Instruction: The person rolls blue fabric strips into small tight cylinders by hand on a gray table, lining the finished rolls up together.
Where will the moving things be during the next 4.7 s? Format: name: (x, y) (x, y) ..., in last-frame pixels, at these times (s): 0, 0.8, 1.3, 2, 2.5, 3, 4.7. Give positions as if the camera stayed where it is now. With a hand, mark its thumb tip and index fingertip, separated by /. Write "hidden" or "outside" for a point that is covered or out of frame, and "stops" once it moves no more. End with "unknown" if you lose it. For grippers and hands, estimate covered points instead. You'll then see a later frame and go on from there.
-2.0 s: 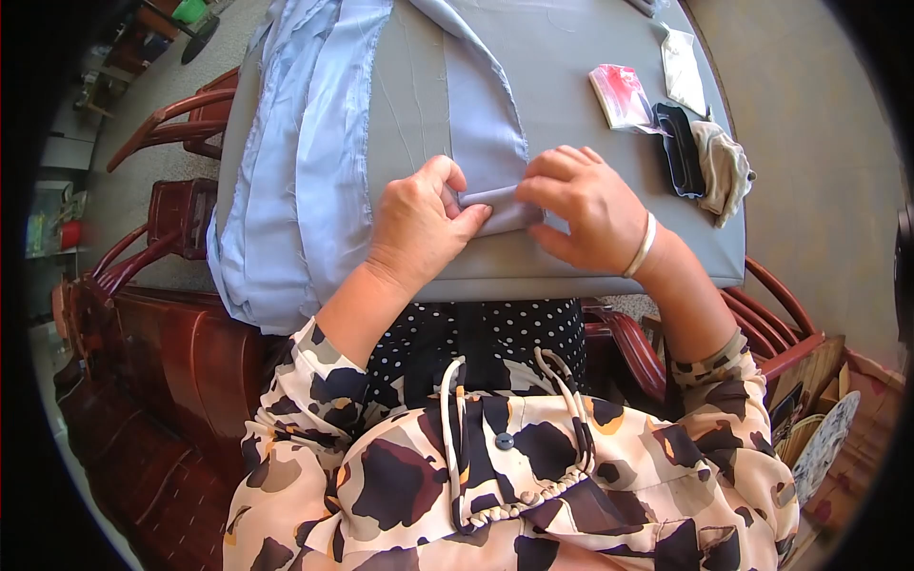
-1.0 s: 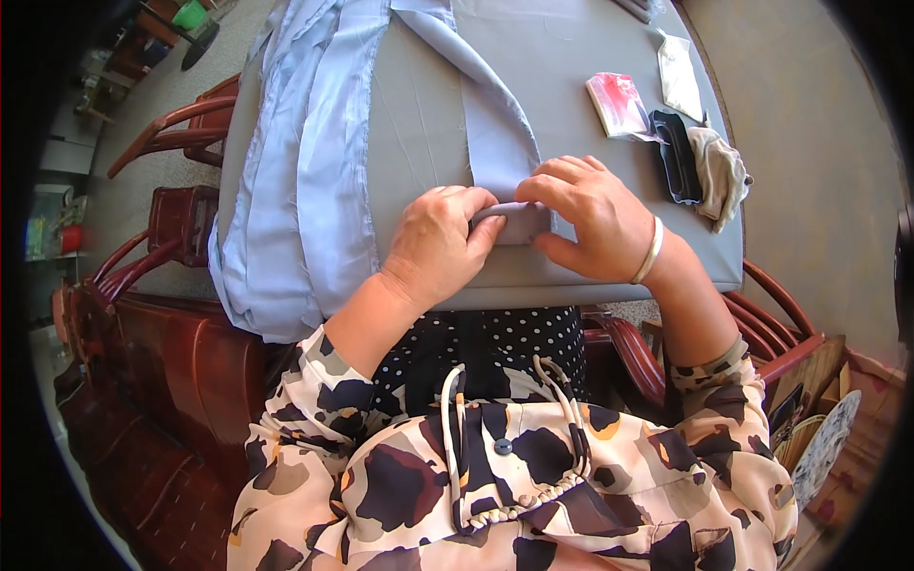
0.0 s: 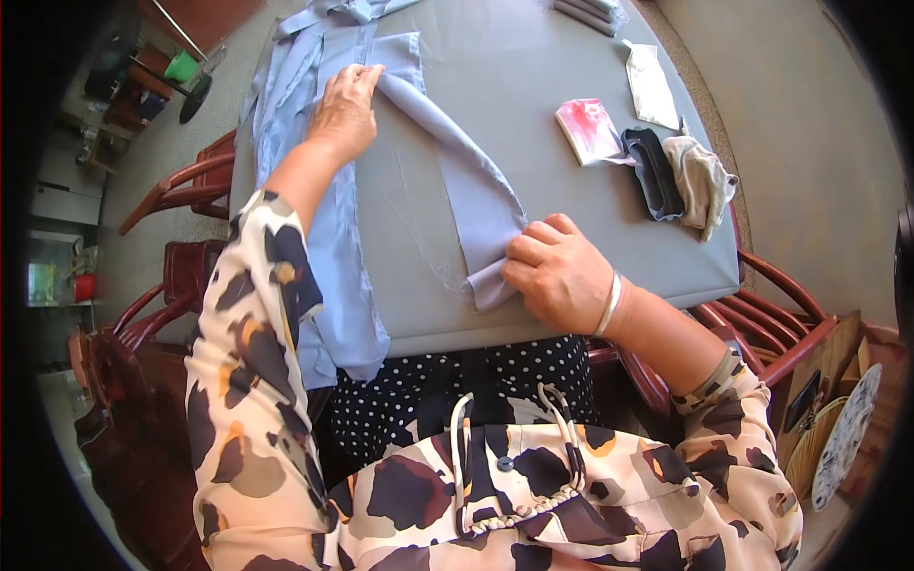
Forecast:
blue fabric strip: (476, 193) (471, 148) (480, 163) (494, 193) (497, 190) stops
left hand: (364, 106)/(379, 69) outside/(360, 8) (474, 281)/(472, 252) (484, 298)/(487, 280) (490, 276)/(479, 265) (505, 305)/(505, 271) (494, 304)/(514, 286)
right hand: (521, 287)/(520, 282) (513, 299)/(515, 291) (525, 292)/(522, 283) (536, 305)/(531, 286) (546, 288)/(538, 266) (542, 292)/(527, 273) (556, 240)/(521, 225)

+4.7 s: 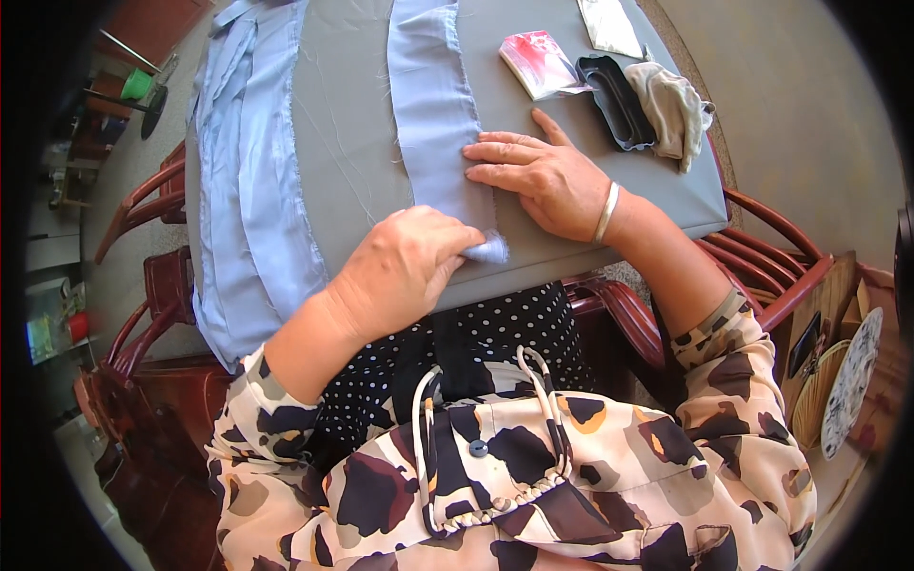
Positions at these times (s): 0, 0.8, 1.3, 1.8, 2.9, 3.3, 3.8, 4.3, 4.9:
blue fabric strip: (437, 131) (431, 123) (430, 118) (425, 110) (419, 115) (428, 140) (431, 136) (429, 135) (441, 153)
left hand: (453, 263)/(473, 240) (439, 218)/(445, 194) (440, 233)/(452, 210) (422, 182)/(435, 165) (416, 221)/(427, 195) (428, 244)/(436, 224) (432, 212)/(430, 196) (421, 207)/(394, 188) (433, 246)/(443, 229)
right hand: (516, 184)/(475, 172) (514, 184)/(471, 169) (517, 184)/(472, 170) (523, 179)/(467, 159) (482, 206)/(464, 193) (490, 248)/(467, 226) (504, 175)/(479, 155) (490, 219)/(463, 196) (495, 222)/(473, 208)

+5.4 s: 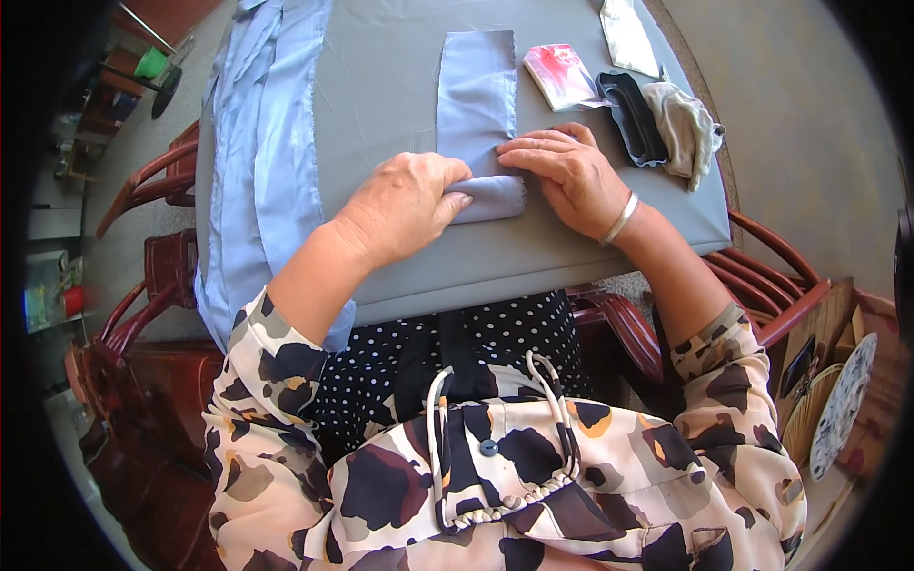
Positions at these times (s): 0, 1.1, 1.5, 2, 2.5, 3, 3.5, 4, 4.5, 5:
left hand: (457, 199)/(459, 185) (455, 211)/(475, 193) (450, 213)/(470, 205) (450, 169)/(468, 154) (465, 192)/(489, 170) (460, 197)/(489, 181) (449, 159)/(468, 149) (449, 155)/(450, 146) (441, 187)/(461, 155) (439, 177)/(457, 148)
right hand: (543, 174)/(507, 162) (550, 168)/(507, 146) (551, 172)/(511, 149) (548, 173)/(510, 153) (549, 172)/(513, 149) (551, 172)/(516, 144) (549, 171)/(514, 148) (522, 203)/(491, 178) (512, 184)/(492, 166) (502, 181)/(488, 164)

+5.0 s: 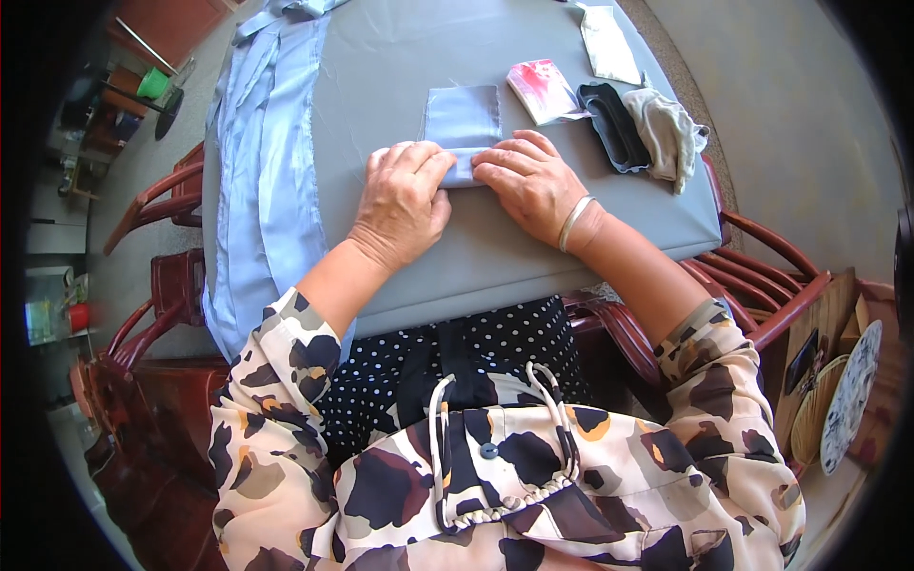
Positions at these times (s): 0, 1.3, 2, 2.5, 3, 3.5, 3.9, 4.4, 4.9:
blue fabric strip: (463, 147) (470, 199) (477, 190) (492, 210) (542, 8) outside outside outside outside
left hand: (434, 189)/(450, 160) (453, 220)/(453, 200) (457, 191)/(442, 179) (471, 220)/(464, 206) (469, 231)/(459, 184) (461, 237)/(453, 185) (463, 243)/(465, 211) (468, 217)/(473, 207) (385, 272)/(378, 261)
right hand: (495, 190)/(480, 174) (503, 224)/(488, 198) (508, 195)/(503, 145) (496, 227)/(480, 207) (555, 2)/(551, 1) outside outside (482, 124)/(442, 106) outside

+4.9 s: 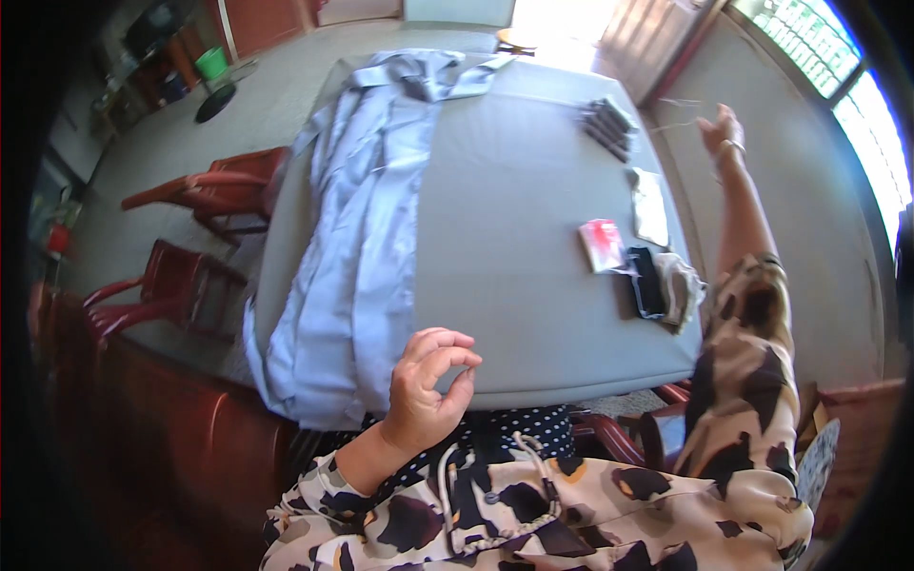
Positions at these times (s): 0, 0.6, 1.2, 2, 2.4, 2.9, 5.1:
blue fabric strip: (386, 236) (390, 253) (468, 235) (459, 253) (459, 270) (466, 280) (457, 281)
left hand: (465, 370)/(470, 362) (387, 355)/(369, 359) (518, 346)/(521, 335) (449, 354)/(442, 330) (465, 410)/(471, 376) (477, 390)/(472, 387) (458, 366)/(450, 357)
right hand: (690, 117)/(701, 101) (535, 367)/(524, 356) (550, 379)/(534, 364) (551, 379)/(540, 357) (529, 394)/(518, 384) (522, 387)/(519, 376) (501, 358)/(519, 360)

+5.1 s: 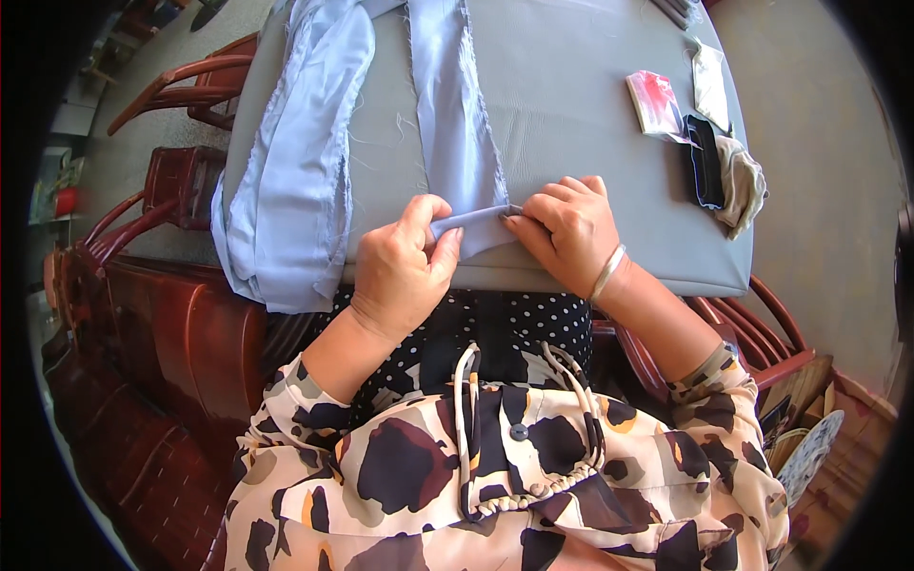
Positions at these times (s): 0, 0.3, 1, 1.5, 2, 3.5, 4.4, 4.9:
blue fabric strip: (457, 121) (457, 120) (472, 110) (469, 106) (496, 114) (487, 85) (485, 102) (478, 106)
left hand: (454, 231)/(443, 217) (454, 230)/(443, 215) (494, 259)/(499, 225) (500, 253)/(499, 222) (492, 246)/(497, 239) (490, 218)/(508, 203) (483, 235)/(481, 230) (480, 226)/(476, 223)
right hand: (511, 224)/(534, 229) (531, 241)/(536, 222) (559, 235)/(542, 218) (554, 225)/(541, 214) (560, 238)/(562, 232) (559, 216)/(544, 197) (538, 236)/(535, 224) (556, 235)/(549, 216)

